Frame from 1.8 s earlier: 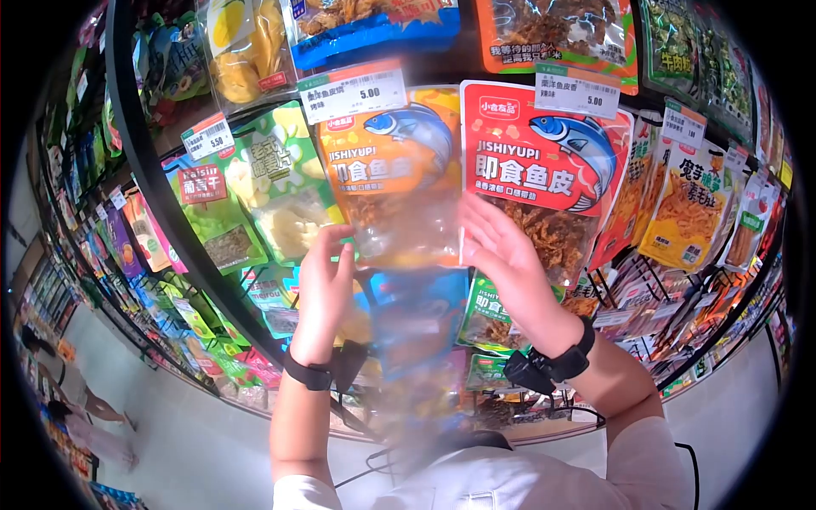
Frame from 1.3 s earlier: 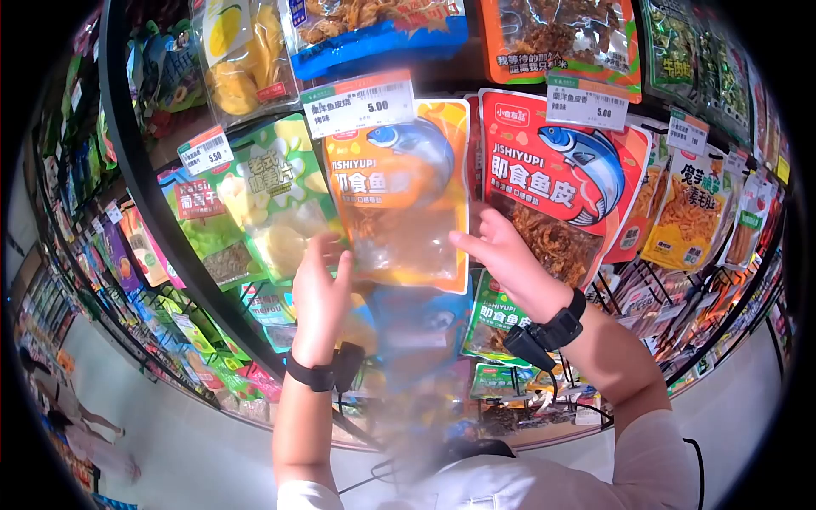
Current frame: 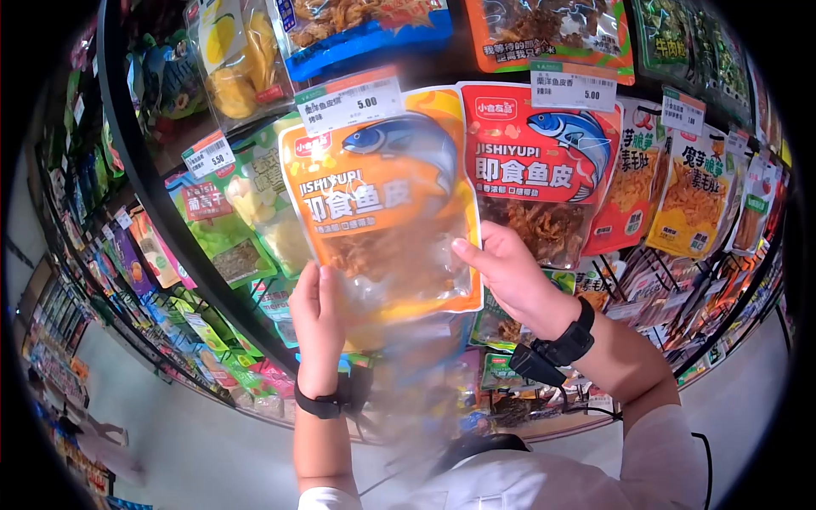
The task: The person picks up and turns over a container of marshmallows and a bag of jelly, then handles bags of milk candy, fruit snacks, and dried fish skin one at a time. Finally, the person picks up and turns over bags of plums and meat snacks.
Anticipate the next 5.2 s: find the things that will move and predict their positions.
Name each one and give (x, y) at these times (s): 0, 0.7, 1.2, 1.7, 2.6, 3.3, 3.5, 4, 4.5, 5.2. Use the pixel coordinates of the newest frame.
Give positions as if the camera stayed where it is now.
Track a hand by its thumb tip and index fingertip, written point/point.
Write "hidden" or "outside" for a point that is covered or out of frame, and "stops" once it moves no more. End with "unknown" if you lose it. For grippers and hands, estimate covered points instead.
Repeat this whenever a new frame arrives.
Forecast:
green fish skin snack bag: (504, 319) (504, 319) (504, 319) (504, 319) (546, 308) (535, 338) (531, 338) (527, 325) stops
left hand: (327, 268)/(339, 279) (335, 309)/(337, 301) (359, 329)/(352, 319) (416, 377)/(421, 380) (484, 319)/(478, 310) (482, 352)/(480, 351) (481, 357)/(479, 357) (474, 378)/(471, 377) (408, 372)/(399, 363) (396, 339)/(398, 334)
right hand: (456, 244)/(449, 244) (458, 293)/(454, 292) (471, 342)/(461, 324) (558, 368)/(551, 363) (564, 298)/(556, 298) (566, 331)/(564, 333) (569, 331)/(571, 337) (561, 358)/(556, 355) (512, 401)/(499, 377) (468, 342)/(464, 335)

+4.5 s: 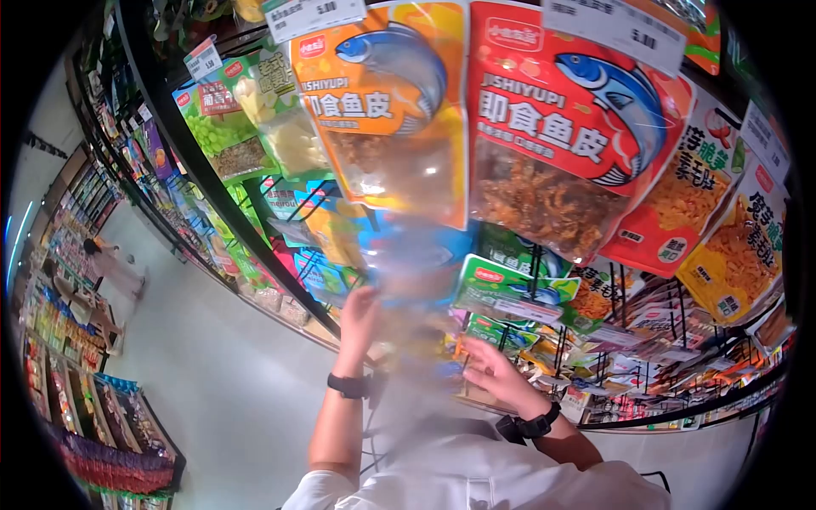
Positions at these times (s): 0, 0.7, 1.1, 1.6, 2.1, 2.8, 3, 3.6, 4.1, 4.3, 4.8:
blue shredded squid bag: (414, 265) (425, 275) (419, 286) (418, 293) (429, 289) (457, 260) stops
left hand: (379, 304)/(375, 292) (381, 266)/(386, 261) (373, 282)/(379, 279) (369, 298)/(373, 292) (371, 325)/(375, 321) (330, 344)/(333, 347) (288, 346)/(294, 346) (209, 352)/(215, 352) (175, 347)/(179, 349) (145, 334)/(148, 336) (143, 294)/(146, 297)
right hand: (466, 375)/(466, 344) (447, 295)/(446, 285) (446, 305)/(443, 301) (444, 349)/(450, 334) (427, 366)/(426, 363) (436, 343)/(436, 344) (445, 340)/(448, 336) (365, 378)/(363, 381) (328, 368)/(328, 374) (302, 353)/(304, 358) (266, 303)/(266, 306)

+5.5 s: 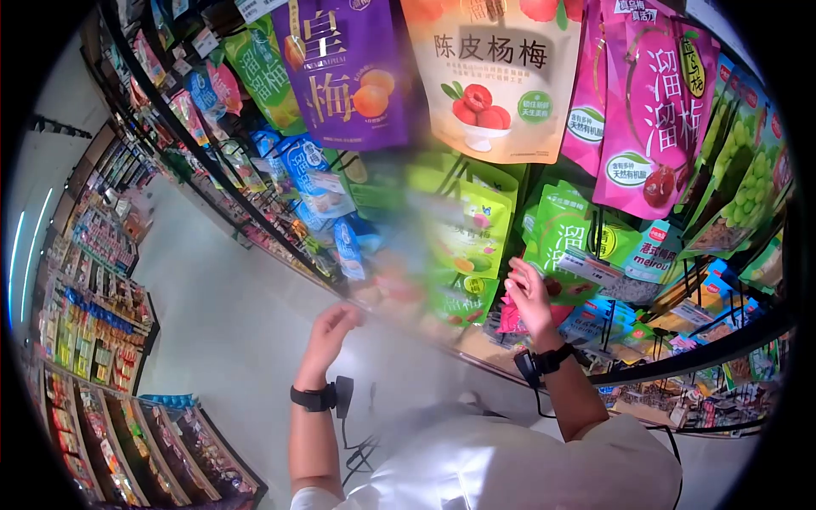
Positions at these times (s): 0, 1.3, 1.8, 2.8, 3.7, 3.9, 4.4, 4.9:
lime-green flowered plum bag: (465, 229) (434, 256) (440, 260) (441, 239) (445, 230) (443, 228) (446, 207) (452, 211)
left hand: (354, 313)/(360, 314) (409, 298)/(419, 282) (411, 299)/(420, 288) (414, 209)/(412, 199) (429, 193)/(419, 194) (420, 190)/(415, 181) (422, 165)/(422, 149) (429, 167)/(428, 167)
right hand: (507, 282)/(515, 262) (443, 302)/(452, 283) (449, 306)/(457, 289) (456, 292)/(463, 274) (451, 292)/(461, 270) (462, 283)/(474, 260) (483, 211)/(519, 186) (482, 200)/(489, 188)

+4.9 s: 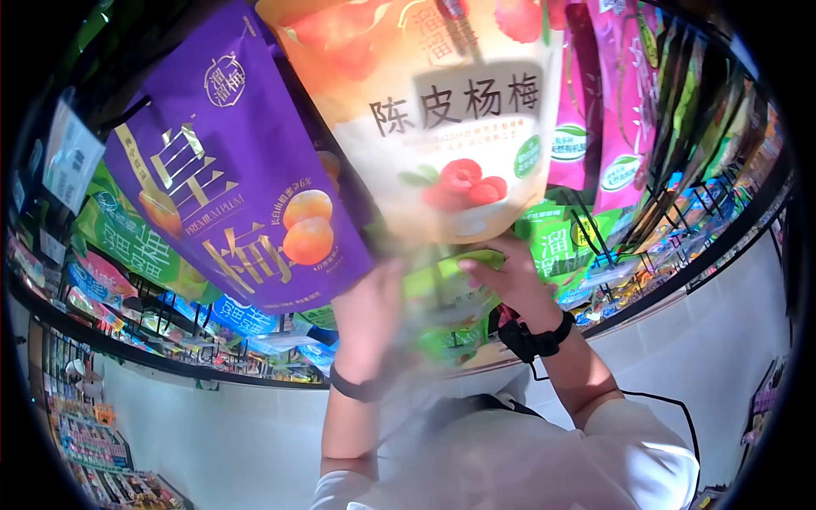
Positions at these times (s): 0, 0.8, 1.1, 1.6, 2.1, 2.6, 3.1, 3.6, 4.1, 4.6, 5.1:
bright green plum bag: (567, 245) (567, 245) (567, 245) (567, 254) (566, 271) (570, 277) (565, 268) stops
teal meirou plum snack bag: (621, 215) (621, 215) (621, 215) (621, 215) (621, 215) (621, 215) (620, 225) (613, 227) (631, 240) (636, 245) (619, 248)
left hand: (394, 264)/(389, 262) (361, 314)/(360, 305) (439, 349)/(438, 363) (546, 250)/(513, 218) (527, 256)/(515, 246) (532, 269)/(523, 256) (632, 298)/(637, 270) (619, 257)/(590, 226) (629, 275)/(614, 250) (637, 290)/(617, 258) (611, 323)/(608, 302)
right hand: (467, 267)/(467, 250) (534, 298)/(533, 274) (571, 305)/(566, 292) (611, 234)/(603, 221) (607, 239)/(596, 233) (606, 248)/(599, 244) (643, 218)/(647, 201) (631, 205)/(642, 190) (653, 240)/(660, 226) (654, 266)/(670, 245) (635, 302)/(644, 282)

